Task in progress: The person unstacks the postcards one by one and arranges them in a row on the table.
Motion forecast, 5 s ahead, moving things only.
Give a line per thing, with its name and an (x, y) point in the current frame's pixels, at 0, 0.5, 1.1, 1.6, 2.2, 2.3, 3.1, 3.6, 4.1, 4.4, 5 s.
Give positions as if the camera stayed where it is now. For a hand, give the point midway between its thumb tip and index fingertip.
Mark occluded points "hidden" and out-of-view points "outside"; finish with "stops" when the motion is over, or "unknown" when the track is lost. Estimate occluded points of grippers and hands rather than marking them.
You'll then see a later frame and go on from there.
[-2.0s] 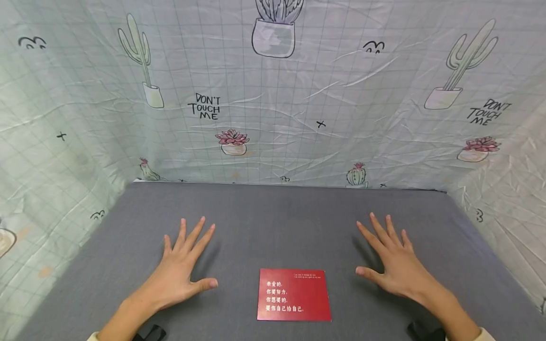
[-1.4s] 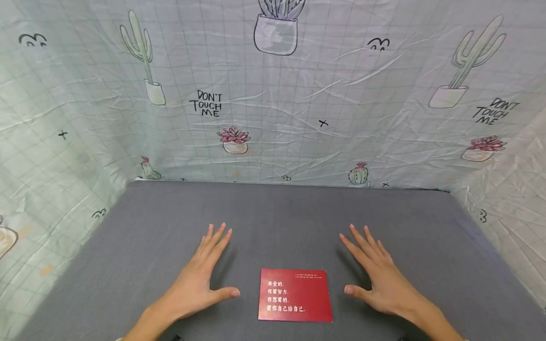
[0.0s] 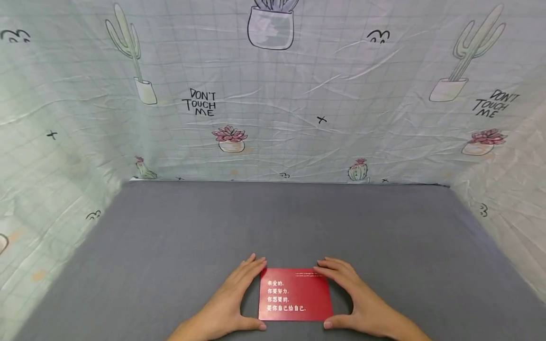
red postcard: (295, 294) (296, 294) (295, 293) (296, 290) (282, 265) (280, 260) (258, 227) (247, 210) (237, 204) (233, 202) (231, 204)
left hand: (266, 295) (265, 294) (266, 294) (268, 291) (249, 266) (247, 260) (236, 227) (225, 209) (217, 202) stops
right hand: (318, 295) (316, 298) (316, 299) (316, 296) (310, 272) (307, 267) (283, 237) (269, 219) (257, 210) (252, 209) (248, 209)

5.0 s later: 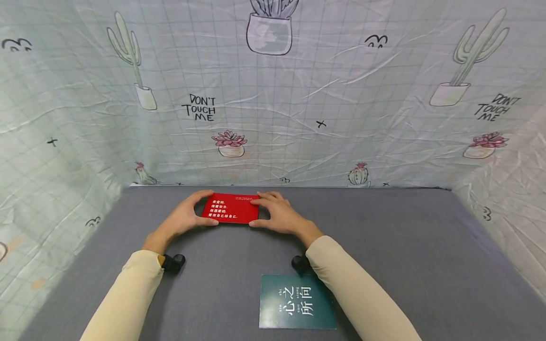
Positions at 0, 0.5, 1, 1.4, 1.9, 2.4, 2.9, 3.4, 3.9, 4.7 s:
left hand: (213, 207) (211, 207) (211, 210) (210, 210) (210, 210) (209, 210) (216, 204) (233, 222) (247, 256) (272, 303)

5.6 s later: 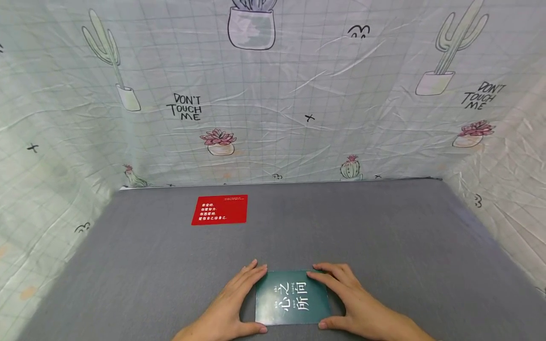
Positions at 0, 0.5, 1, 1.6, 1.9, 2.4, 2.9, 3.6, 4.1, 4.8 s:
teal postcard with four large characters: (293, 296) (293, 297) (292, 294) (289, 284) (288, 273) (287, 247) (285, 233) (280, 214) (279, 210) (276, 207)
left hand: (267, 300) (267, 301) (268, 300) (262, 290) (262, 282) (262, 253) (259, 238) (256, 218) (257, 212) (254, 209)
right hand: (311, 301) (310, 301) (311, 300) (315, 291) (313, 280) (313, 255) (310, 239) (302, 219) (297, 213) (292, 209)

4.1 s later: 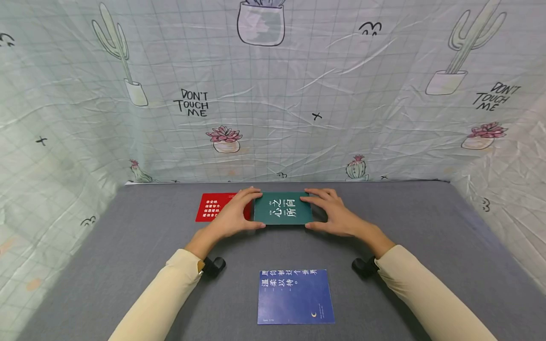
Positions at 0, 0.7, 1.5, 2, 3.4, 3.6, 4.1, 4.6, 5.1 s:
left hand: (261, 211) (259, 207) (259, 208) (258, 207) (256, 278) (259, 286) (265, 297) stops
right hand: (302, 212) (297, 208) (296, 209) (296, 207) (308, 258) (308, 272) (310, 291) (311, 307) (310, 304)

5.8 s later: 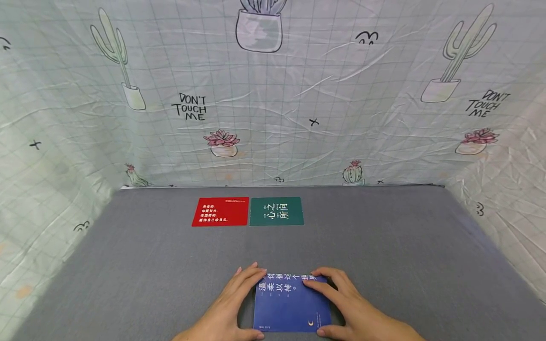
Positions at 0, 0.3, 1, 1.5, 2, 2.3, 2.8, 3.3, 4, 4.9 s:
blue postcard: (292, 302) (293, 302) (301, 284) (311, 257) (320, 241) (323, 233) (329, 220) (333, 212) (333, 207) (329, 209)
left hand: (264, 304) (265, 304) (273, 286) (283, 261) (292, 243) (296, 234) (304, 222) (308, 215) stops
right hand: (309, 307) (309, 309) (318, 293) (331, 267) (339, 249) (342, 239) (349, 226) (351, 217) (347, 211) (344, 212)

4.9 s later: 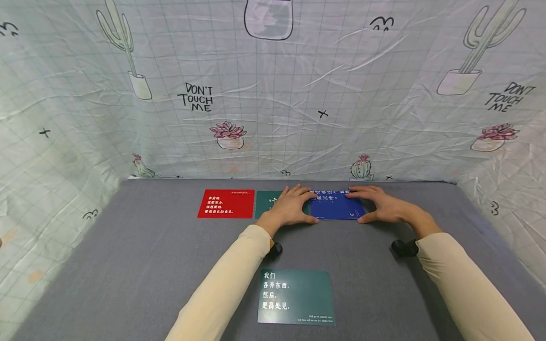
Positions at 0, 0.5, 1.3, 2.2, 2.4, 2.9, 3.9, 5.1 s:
left hand: (316, 209) (316, 209) (316, 208) (293, 219) (285, 234) (271, 266) (277, 296) (277, 300)
right hand: (351, 209) (352, 209) (352, 207) (350, 221) (350, 228) (342, 255) (323, 298) (320, 300)

